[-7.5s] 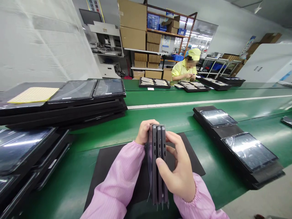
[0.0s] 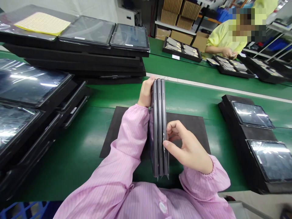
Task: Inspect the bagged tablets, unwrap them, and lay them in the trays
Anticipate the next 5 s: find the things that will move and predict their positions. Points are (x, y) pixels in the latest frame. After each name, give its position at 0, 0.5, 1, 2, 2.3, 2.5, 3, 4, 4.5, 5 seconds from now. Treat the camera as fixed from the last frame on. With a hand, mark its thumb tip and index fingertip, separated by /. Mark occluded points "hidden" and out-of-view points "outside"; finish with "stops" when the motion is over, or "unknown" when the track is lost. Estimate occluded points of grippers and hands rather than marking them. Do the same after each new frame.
stack of three plastic-wrapped gray tablets: (159, 128) (159, 129) (160, 132) (166, 145) (166, 146) (166, 147) (171, 151) (171, 153) (172, 154) (171, 119)
right hand: (165, 142)/(168, 135) (165, 144)/(169, 137) (164, 145)/(169, 136) (160, 148)/(172, 141) (164, 146)/(173, 142) (170, 140)/(175, 143) (170, 139)/(176, 142) (162, 144)/(177, 144) (168, 146)/(180, 147) (164, 144)/(175, 144)

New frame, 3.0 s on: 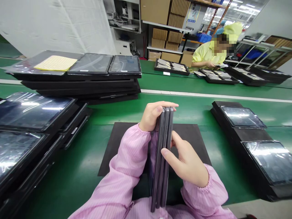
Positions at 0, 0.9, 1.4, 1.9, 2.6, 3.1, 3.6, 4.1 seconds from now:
stack of three plastic-wrapped gray tablets: (162, 158) (162, 160) (164, 161) (162, 129) (164, 142) (168, 143) (170, 137) (170, 137)
right hand: (162, 147)/(168, 149) (154, 153)/(168, 152) (160, 155)/(170, 154) (158, 154)/(167, 152) (173, 163)/(180, 165) (180, 161)/(186, 166) (183, 154)/(189, 160) (183, 153)/(189, 159)

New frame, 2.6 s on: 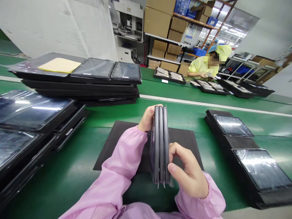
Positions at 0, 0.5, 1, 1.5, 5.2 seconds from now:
stack of three plastic-wrapped gray tablets: (160, 145) (163, 146) (165, 141) (166, 140) (150, 130)
left hand: (152, 106)/(157, 117) (156, 107)/(161, 117) (158, 106)/(160, 116) (160, 105)/(161, 115) unknown
right hand: (167, 165)/(173, 167) (174, 163)/(179, 168) (177, 157)/(182, 162) (177, 156)/(182, 162) (153, 162)/(150, 157)

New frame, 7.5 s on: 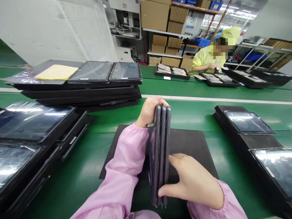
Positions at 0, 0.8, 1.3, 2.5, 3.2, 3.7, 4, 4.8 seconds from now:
stack of three plastic-wrapped gray tablets: (160, 155) (166, 163) (164, 167) (165, 175) (166, 177) (161, 179) (163, 182) (165, 184)
left hand: (163, 91)/(167, 113) (170, 149)/(175, 111) (170, 145)/(174, 116) (176, 166)/(182, 123) (172, 171)/(179, 124) (171, 166)/(174, 128) (173, 161)/(179, 133) (180, 168)/(180, 134)
right hand: (156, 196)/(160, 170) (166, 138)/(164, 108) (165, 136)/(166, 113) (172, 148)/(178, 126) (172, 153)/(176, 127) (167, 161)/(171, 129) (173, 152)/(177, 137) (171, 149)/(179, 138)

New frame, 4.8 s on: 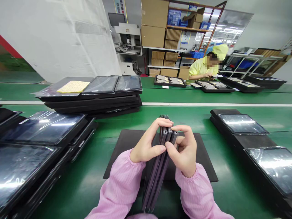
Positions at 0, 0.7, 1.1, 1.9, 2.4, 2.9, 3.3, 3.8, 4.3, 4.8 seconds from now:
stack of three plastic-wrapped gray tablets: (159, 167) (133, 163) (131, 149) (132, 149) (135, 150) (133, 151) (137, 149) (135, 150) (135, 149) (134, 148)
left hand: (168, 151)/(171, 129) (141, 142)/(133, 124) (116, 149)/(121, 140) (126, 163)/(126, 153) (126, 168)/(129, 153) (125, 170)/(128, 155) stops
right hand: (165, 143)/(170, 133) (147, 143)/(158, 124) (139, 139)/(142, 143) unknown

